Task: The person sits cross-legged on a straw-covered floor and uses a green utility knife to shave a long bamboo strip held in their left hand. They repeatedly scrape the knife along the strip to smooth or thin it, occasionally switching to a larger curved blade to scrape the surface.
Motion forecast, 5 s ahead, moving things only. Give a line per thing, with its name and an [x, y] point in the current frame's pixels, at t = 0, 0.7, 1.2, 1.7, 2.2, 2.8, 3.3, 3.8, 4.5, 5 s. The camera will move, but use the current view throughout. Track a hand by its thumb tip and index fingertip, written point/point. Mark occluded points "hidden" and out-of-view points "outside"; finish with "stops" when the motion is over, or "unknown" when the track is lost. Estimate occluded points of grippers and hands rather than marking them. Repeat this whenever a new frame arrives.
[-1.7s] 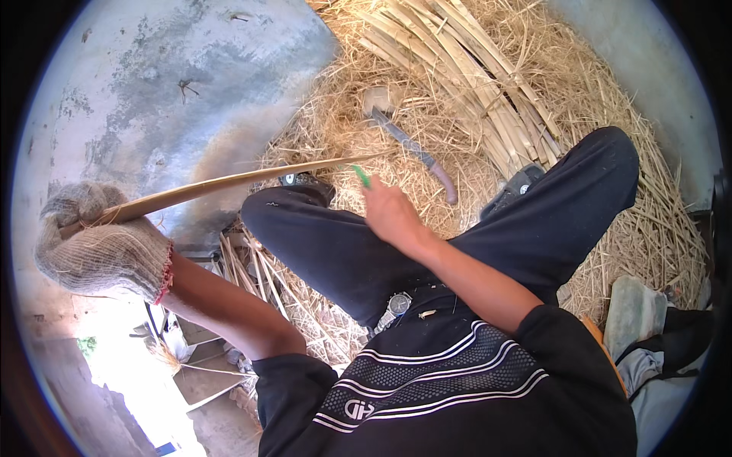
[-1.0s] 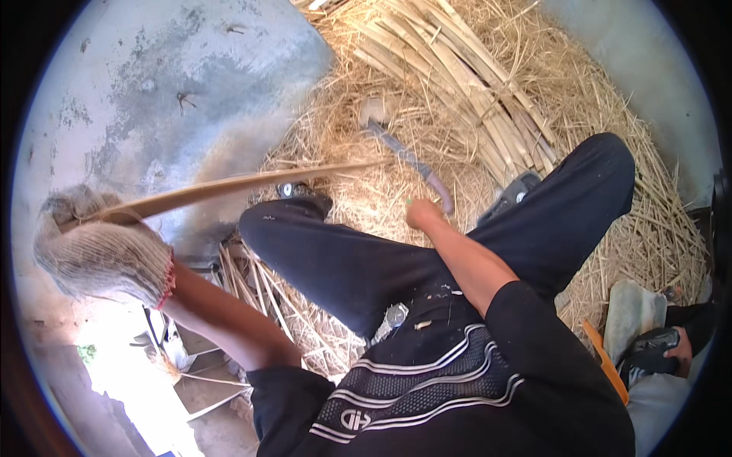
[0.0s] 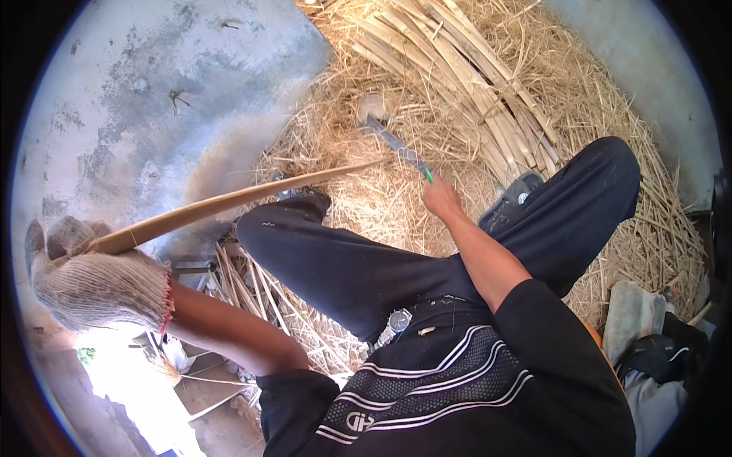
long bamboo strip: [242, 197] [241, 194] [242, 196] [241, 196] [244, 215] [239, 222] [239, 205] [235, 216] [229, 209] [236, 191]
green utility knife: [428, 174] [374, 179] [370, 174] [364, 176] [316, 205] [326, 199] [363, 186] [342, 193] [353, 178] [369, 167]
left hand: [61, 235]/[62, 232] [76, 240]/[66, 253] [65, 244]/[54, 255] [66, 237]/[64, 253] [63, 284]/[74, 286] [66, 273]/[77, 294] [66, 265]/[73, 273] [67, 269]/[77, 275] [46, 267]/[70, 258] [39, 206]/[63, 222]
right hand: [430, 187]/[434, 181] [373, 189]/[384, 191] [374, 192]/[382, 192] [369, 188]/[378, 191] [323, 226]/[338, 223] [343, 215]/[355, 213] [365, 196]/[377, 193] [352, 203]/[363, 202] [354, 190]/[365, 188] [374, 177]/[383, 171]

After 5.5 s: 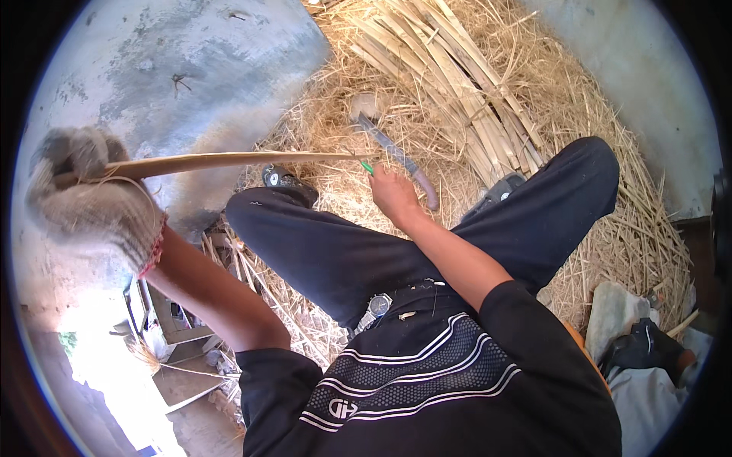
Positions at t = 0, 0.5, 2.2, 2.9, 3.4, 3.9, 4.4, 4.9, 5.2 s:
long bamboo strip: [238, 159] [259, 145] [251, 174] [241, 183] [244, 186] [204, 177] [283, 180] [271, 189] [268, 181]
green utility knife: [366, 167] [392, 141] [376, 148] [435, 128] [313, 185] [399, 169] [350, 212] [285, 257] [289, 228]
left hand: [48, 167]/[71, 154] [35, 195]/[73, 143] [36, 208]/[55, 196] [76, 226]/[81, 241] [56, 237]/[77, 227] [59, 357]/[69, 345] [248, 254]/[216, 253] [239, 257]/[199, 266] [205, 255]/[185, 251]
right hand: [370, 180]/[381, 177] [385, 151]/[389, 160] [354, 152]/[361, 164] [414, 138]/[427, 146] [316, 206]/[330, 201] [393, 189]/[403, 194] [350, 229]/[358, 220] [304, 266]/[320, 252] [304, 248]/[319, 237]

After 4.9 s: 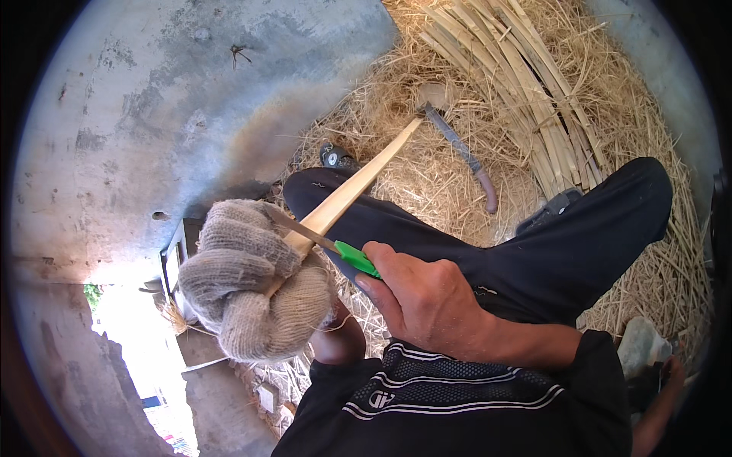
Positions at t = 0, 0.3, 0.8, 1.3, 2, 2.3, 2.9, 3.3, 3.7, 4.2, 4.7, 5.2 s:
long bamboo strip: [352, 190] [351, 182] [354, 174] [332, 173] [327, 156] [334, 158] [329, 158] [320, 163] [303, 158] [326, 140] [332, 151] [325, 151]
green utility knife: [349, 255] [355, 224] [397, 181] [353, 193] [456, 152] [338, 213] [381, 163] [363, 160] [365, 162] [432, 140] [340, 191] [379, 158]
left hand: [308, 259]/[261, 266] [271, 258]/[246, 249] [217, 230]/[239, 227] [193, 236]/[220, 234] [185, 227]/[206, 221] [209, 240]/[221, 243] [163, 211]/[206, 239] [158, 207]/[200, 235] [143, 207]/[185, 214] [153, 197]/[194, 221] [186, 210]/[209, 230] [156, 202]/[195, 205]
right hand: [368, 266]/[385, 253] [369, 247]/[385, 237] [394, 199]/[408, 194] [376, 204]/[389, 195] [451, 162]/[458, 165] [354, 222]/[369, 213] [381, 179]/[396, 178] [374, 176]/[389, 172] [375, 176]/[386, 176] [435, 151]/[437, 152] [355, 201]/[368, 200] [382, 166]/[393, 171]

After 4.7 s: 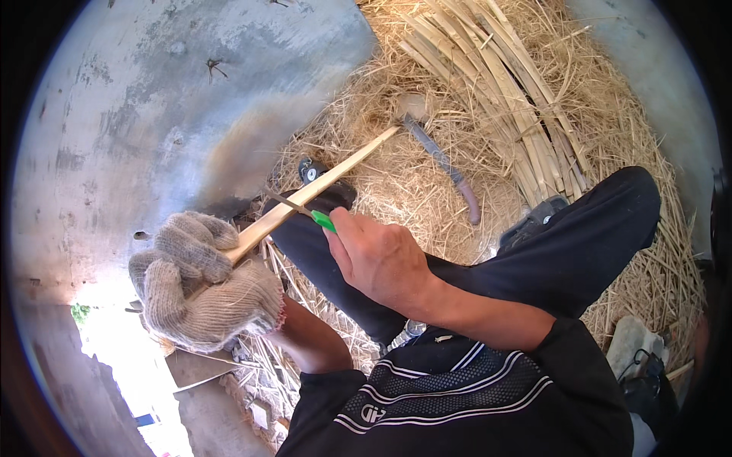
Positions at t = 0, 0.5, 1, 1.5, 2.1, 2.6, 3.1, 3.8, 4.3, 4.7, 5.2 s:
long bamboo strip: [311, 191] [304, 186] [274, 210] [273, 247] [267, 236] [262, 214] [270, 205] [270, 201] [257, 196] [261, 217] [261, 200]
green utility knife: [321, 219] [361, 180] [326, 196] [306, 248] [333, 206] [355, 175] [362, 166] [354, 178] [359, 163] [366, 154] [412, 138]
left hand: [163, 264]/[189, 283] [131, 250]/[172, 250] [98, 313]/[133, 340] [118, 319]/[167, 350] [105, 302]/[156, 317] [99, 277]/[144, 304] [117, 277]/[151, 312] [109, 281]/[144, 292] [115, 256]/[144, 287] [83, 275]/[117, 304] [96, 278]/[130, 295]
right hand: [338, 229]/[351, 227] [365, 188]/[375, 192] [330, 212]/[345, 210] [313, 263]/[331, 256] [345, 209]/[357, 206] [360, 182]/[368, 183] [366, 176]/[371, 175] [354, 185]/[362, 182] [355, 167]/[363, 176] [352, 164]/[360, 168] [393, 143]/[398, 151]

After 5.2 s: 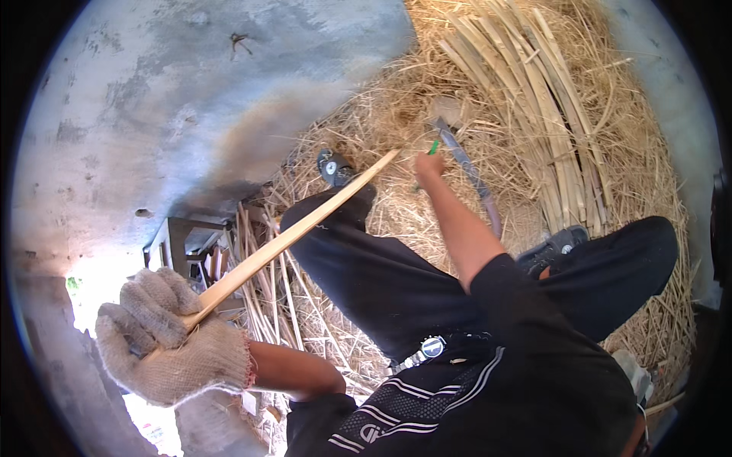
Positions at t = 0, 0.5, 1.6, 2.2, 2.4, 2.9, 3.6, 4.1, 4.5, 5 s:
long bamboo strip: [293, 234] [289, 277] [298, 284] [306, 261] [305, 254] [330, 252] [319, 265] [324, 262] [292, 274] [299, 291]
green utility knife: [433, 149] [323, 266] [363, 229] [394, 222] [343, 258] [376, 215] [359, 235] [363, 223] [348, 260] [371, 224]
left hand: [98, 324]/[142, 347] [144, 376]/[185, 376] [143, 348]/[169, 346] [157, 365]/[163, 324] [126, 325]/[159, 309] [151, 345]/[145, 311] [160, 364]/[146, 313] [179, 373]/[158, 318] [117, 375]/[117, 315] [116, 417]/[161, 345]
right hand: [413, 153]/[417, 161] [337, 278]/[346, 266] [367, 250]/[380, 249] [386, 238]/[400, 237] [353, 266]/[368, 260] [368, 237]/[381, 235] [355, 256]/[372, 253] [369, 242]/[379, 230] [354, 295]/[348, 255] [372, 251]/[380, 236]

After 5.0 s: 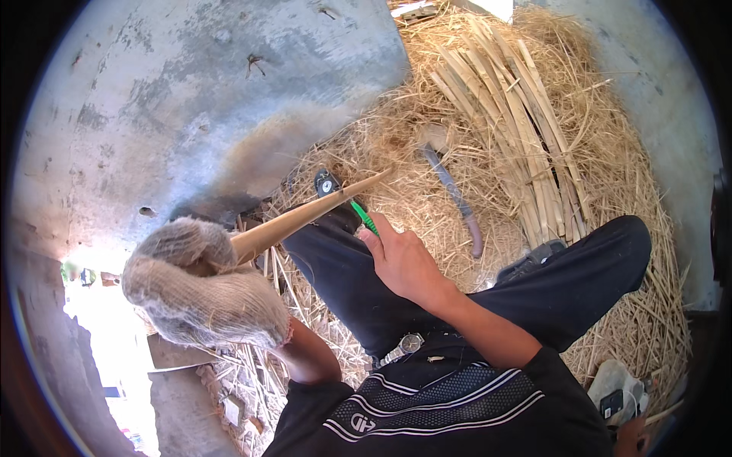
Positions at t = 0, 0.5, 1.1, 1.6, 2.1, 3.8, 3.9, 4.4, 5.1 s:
long bamboo strip: [303, 215] [291, 219] [292, 226] [305, 221] [305, 211] [275, 214] [271, 218] [287, 203] [280, 209]
green utility knife: [363, 215] [325, 236] [355, 213] [334, 234] [372, 206] [345, 201] [341, 207] [357, 227] [364, 210]
left hand: [123, 290]/[186, 249] [117, 272]/[181, 263] [129, 273]/[188, 279] [140, 269]/[200, 284] [127, 250]/[176, 274] [77, 260]/[86, 240] [74, 263]/[80, 245] [92, 216]/[97, 203] [114, 215]/[107, 216]
right hand: [362, 236]/[369, 227] [342, 246]/[357, 252] [358, 227]/[368, 225] [348, 250]/[357, 243] [363, 223]/[369, 219] [355, 221]/[363, 219] [354, 227]/[362, 224] [364, 250]/[379, 251] [367, 224]/[377, 228]

